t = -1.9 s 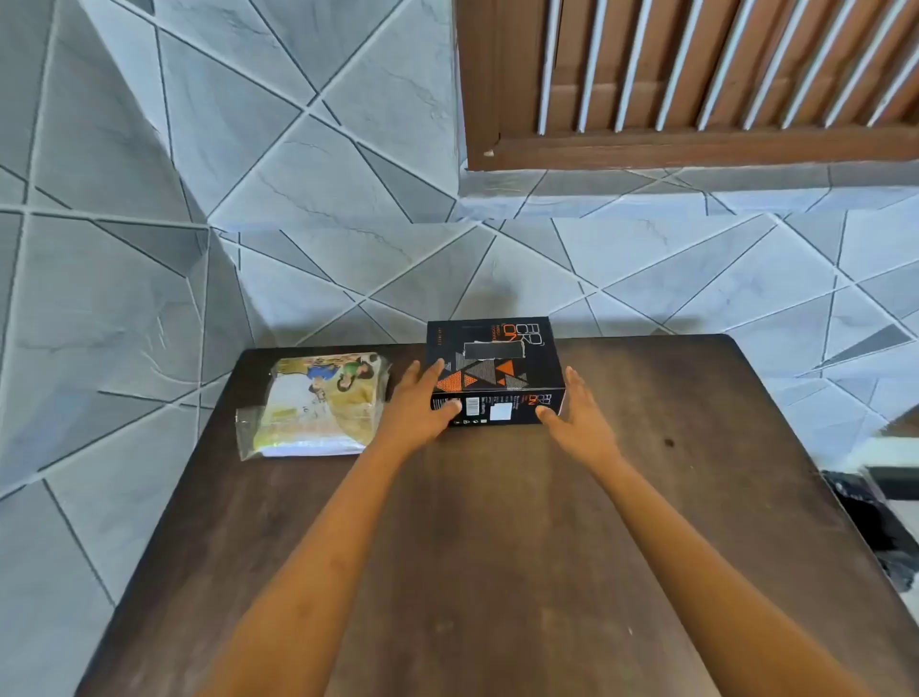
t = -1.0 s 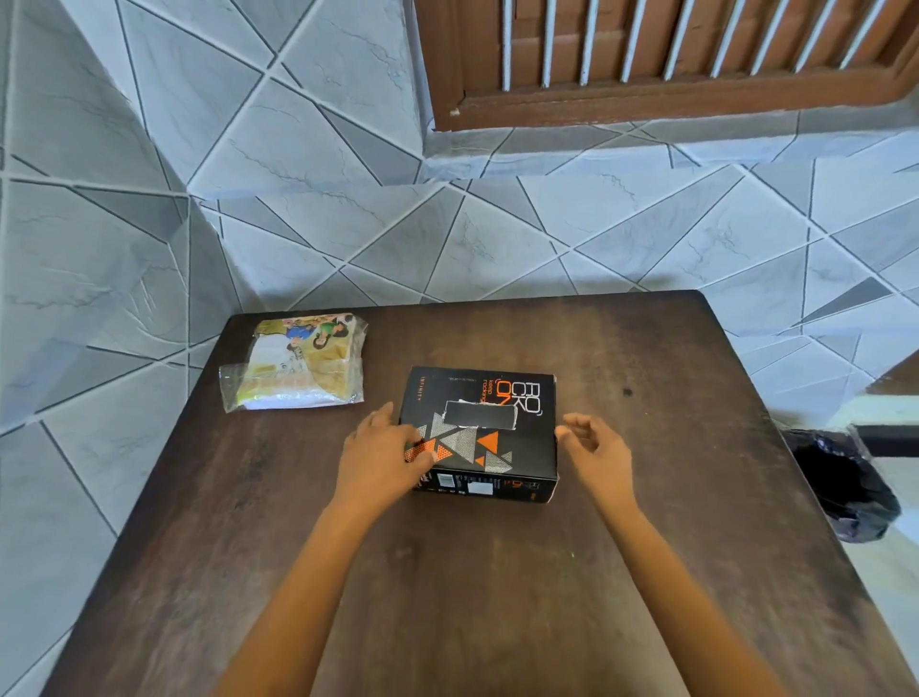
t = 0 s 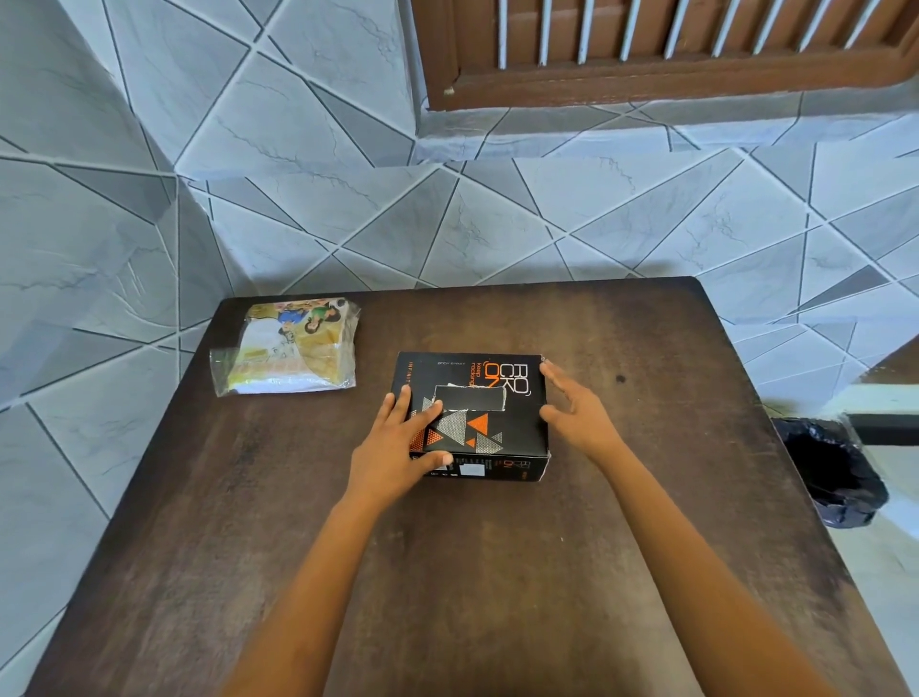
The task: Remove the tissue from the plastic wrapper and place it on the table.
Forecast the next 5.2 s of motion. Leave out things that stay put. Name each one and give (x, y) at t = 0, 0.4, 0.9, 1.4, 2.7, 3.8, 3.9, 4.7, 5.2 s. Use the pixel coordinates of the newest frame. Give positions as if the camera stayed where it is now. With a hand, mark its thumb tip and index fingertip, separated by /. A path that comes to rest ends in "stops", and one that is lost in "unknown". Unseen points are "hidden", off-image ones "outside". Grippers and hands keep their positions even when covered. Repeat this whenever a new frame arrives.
printed plastic wrapper: (290, 346) (290, 346) (290, 346) (290, 346) (287, 342) (345, 595) (387, 611) (447, 605) (448, 605)
stack of white tissues with orange border: (287, 355) (287, 355) (287, 355) (287, 355) (286, 349) (347, 601) (385, 616) (450, 612) (450, 612)
left hand: (451, 450)/(437, 394) (450, 450)/(436, 393) (451, 449)/(436, 392) (460, 438)/(440, 386) (255, 362)/(255, 339) (355, 655)/(338, 620) (395, 667)/(384, 642) (420, 616)/(419, 556) (430, 642)/(435, 571)
right hand: (545, 410)/(541, 364) (542, 401)/(542, 366) (602, 420)/(599, 397) (584, 405)/(598, 379) (304, 383)/(325, 347) (412, 583)/(420, 537) (435, 595)/(450, 537) (464, 637)/(483, 565) (480, 596)/(481, 579)

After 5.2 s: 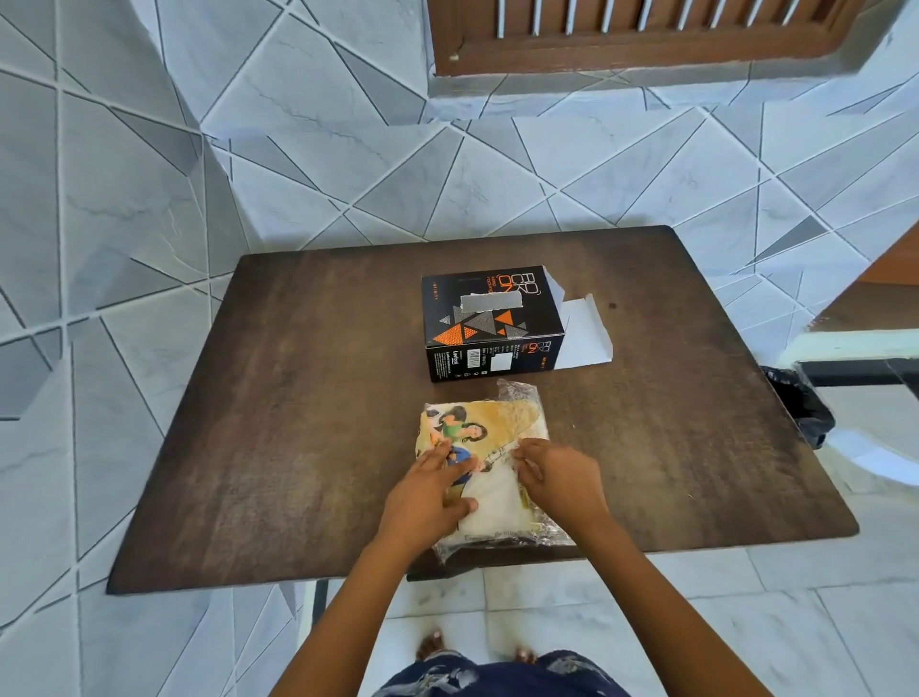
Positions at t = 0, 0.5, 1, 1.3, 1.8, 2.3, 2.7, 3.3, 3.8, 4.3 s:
printed plastic wrapper: (488, 467) (489, 468) (488, 470) (489, 469) (488, 470) (487, 469) (494, 470) (511, 472) (523, 464) (534, 461)
stack of white tissues with orange border: (490, 473) (489, 474) (488, 476) (489, 475) (488, 474) (487, 475) (491, 477) (502, 475) (510, 467) (516, 465)
left hand: (476, 494)/(473, 445) (471, 496)/(471, 450) (470, 497)/(471, 450) (469, 498)/(472, 451) (471, 496)/(472, 448) (471, 497)/(472, 450) (470, 502)/(471, 453) (472, 463)/(469, 428) (499, 480)/(489, 427) (463, 488)/(464, 439)
right hand: (516, 453)/(513, 447) (499, 455)/(495, 453) (517, 462)/(509, 437) (532, 498)/(533, 488) (509, 444)/(516, 447) (496, 450)/(497, 451) (560, 426)/(549, 430) (641, 437)/(627, 432) (626, 420)/(611, 433) (601, 459)/(593, 454)

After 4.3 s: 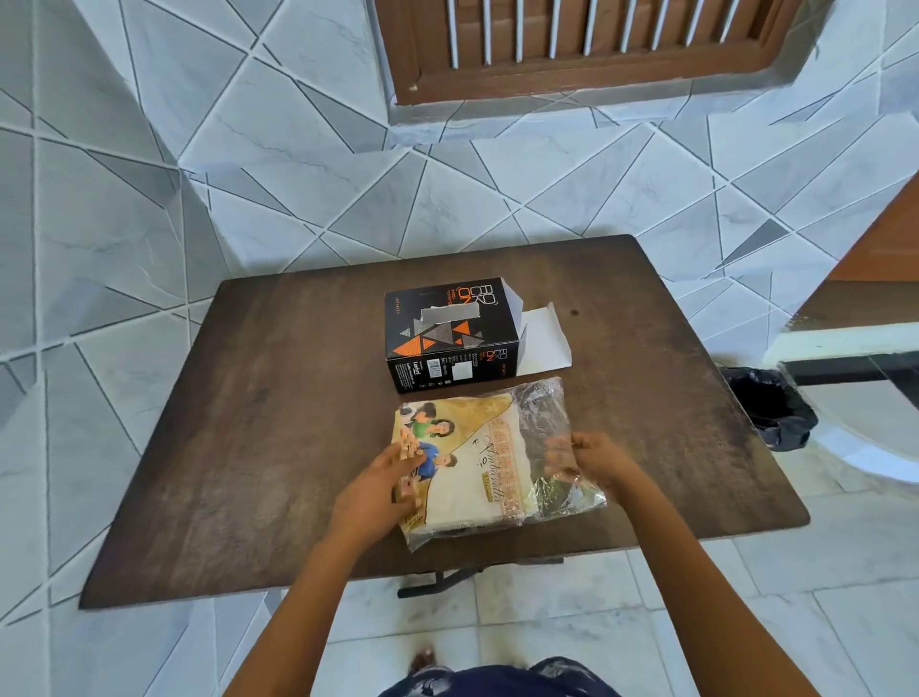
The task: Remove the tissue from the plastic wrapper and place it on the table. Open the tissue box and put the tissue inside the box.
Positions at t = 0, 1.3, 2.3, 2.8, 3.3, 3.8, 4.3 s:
printed plastic wrapper: (485, 463) (482, 459) (446, 461) (357, 473) (294, 478) (219, 497) (206, 475)
stack of white tissues with orange border: (468, 467) (467, 464) (479, 462) (481, 451) (405, 391) (276, 433) (288, 429)
left hand: (420, 493)/(422, 445) (414, 491)/(415, 447) (361, 473)/(367, 475) (387, 473)/(382, 451) (317, 494)/(302, 460) (238, 504)/(223, 472) (212, 484)/(204, 456)
right hand: (552, 459)/(547, 455) (473, 432)/(486, 443) (499, 446)/(498, 439) (499, 434)/(495, 424) (426, 375)/(418, 367) (288, 417)/(286, 415) (297, 414)/(319, 405)

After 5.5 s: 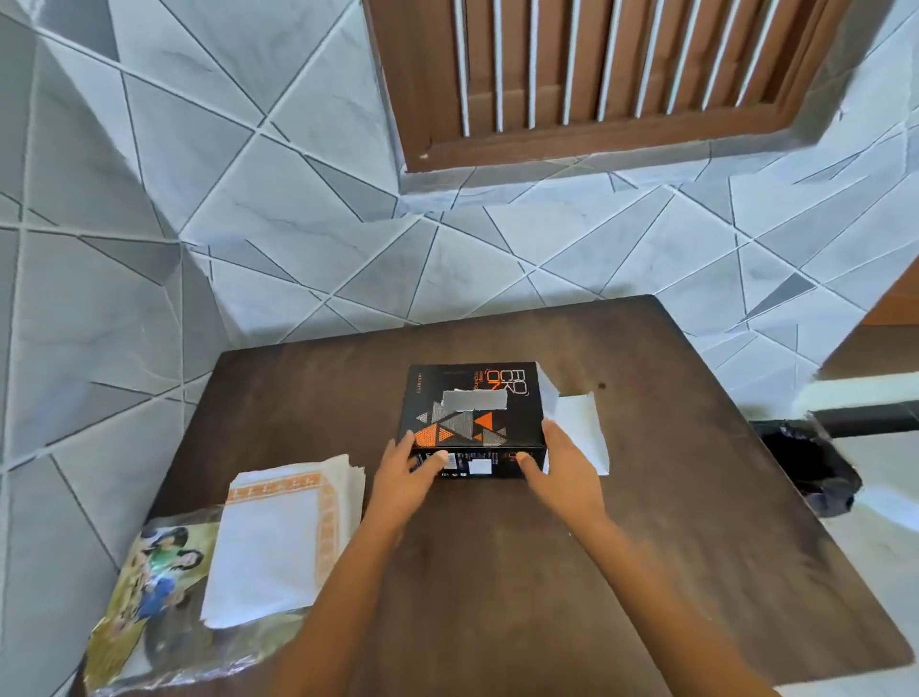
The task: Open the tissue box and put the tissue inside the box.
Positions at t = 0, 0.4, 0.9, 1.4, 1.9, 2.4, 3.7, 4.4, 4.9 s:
black cardboard tissue box: (481, 420) (513, 443) (502, 455) (471, 471) (464, 421) (460, 416) stops
left hand: (450, 449)/(418, 431) (479, 446)/(472, 425) (494, 491)/(450, 429) (399, 418)/(405, 400) (389, 368)/(391, 366) (395, 397)/(405, 367) (224, 510)/(213, 496) (248, 529)/(246, 543) (254, 516)/(258, 514)
right hand: (521, 452)/(536, 428) (492, 516)/(484, 488) (523, 496)/(554, 433) (530, 413)/(526, 391) (528, 368)/(531, 365) (504, 411)/(511, 353) (292, 490)/(301, 416) (322, 540)/(350, 520) (327, 536)/(349, 518)

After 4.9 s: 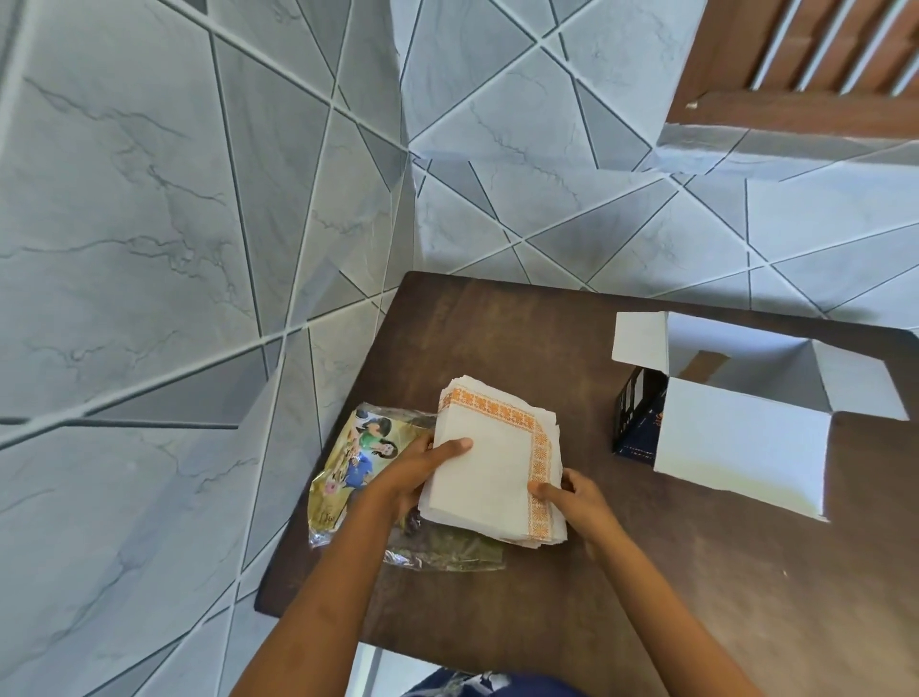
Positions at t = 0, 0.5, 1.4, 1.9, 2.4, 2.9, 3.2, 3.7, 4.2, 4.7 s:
printed plastic wrapper: (381, 486) (381, 486) (381, 486) (467, 456) (477, 432) (505, 378) stops
stack of white tissues with orange border: (495, 463) (498, 402) (606, 337) (592, 314) (573, 304) (660, 269) (752, 288) (806, 286) (777, 305) (750, 308)
left hand: (471, 443)/(464, 440) (505, 374)/(488, 345) (588, 311)/(590, 275) (545, 295)/(557, 284) (543, 306)/(528, 278) (628, 245)/(612, 229) (690, 254)/(674, 210) (739, 279)/(731, 232) (726, 356)/(701, 267) (717, 364)/(704, 306)
right hand: (529, 485)/(540, 473) (543, 409)/(512, 418) (685, 313)/(638, 324) (548, 432)/(557, 394) (563, 386)/(555, 383) (864, 242)/(719, 262) (803, 293)/(806, 251) (844, 311)/(845, 288) (819, 328)/(816, 303) (768, 344)/(818, 336)

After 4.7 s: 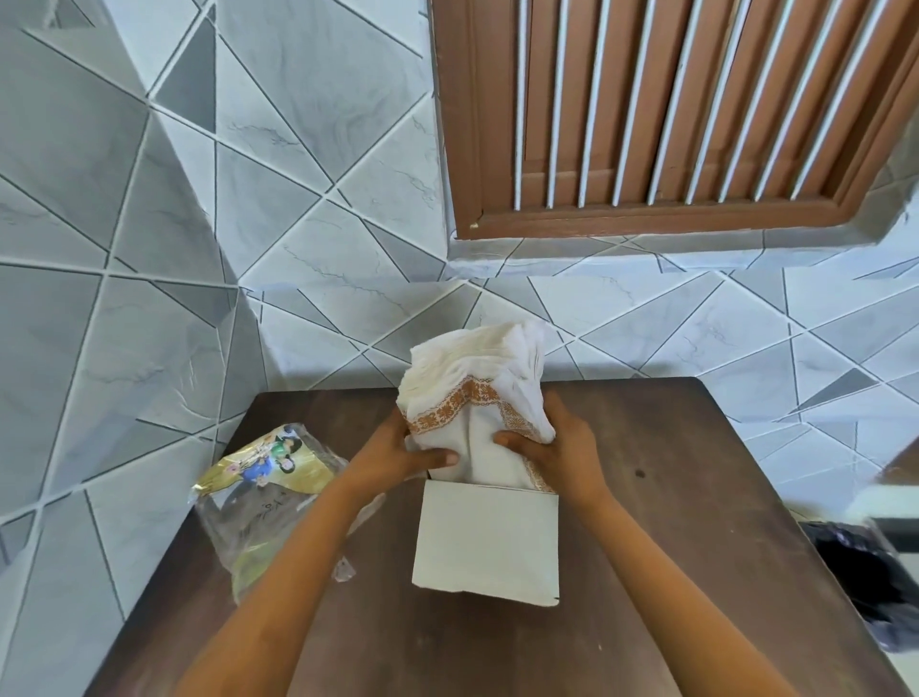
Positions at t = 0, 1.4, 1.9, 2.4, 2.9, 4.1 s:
stack of white tissues with orange border: (477, 404) (473, 407) (479, 409) (495, 419) (485, 441) (475, 468)
left hand: (460, 459)/(448, 406) (466, 418)/(446, 377) (470, 424)/(448, 383) (475, 448)/(463, 402) (458, 474)/(463, 423) (459, 465)/(466, 433)
right hand: (493, 434)/(525, 421) (482, 445)/(502, 398) (525, 467)/(530, 444) (514, 474)/(533, 379) (513, 481)/(521, 450) (506, 480)/(506, 453)

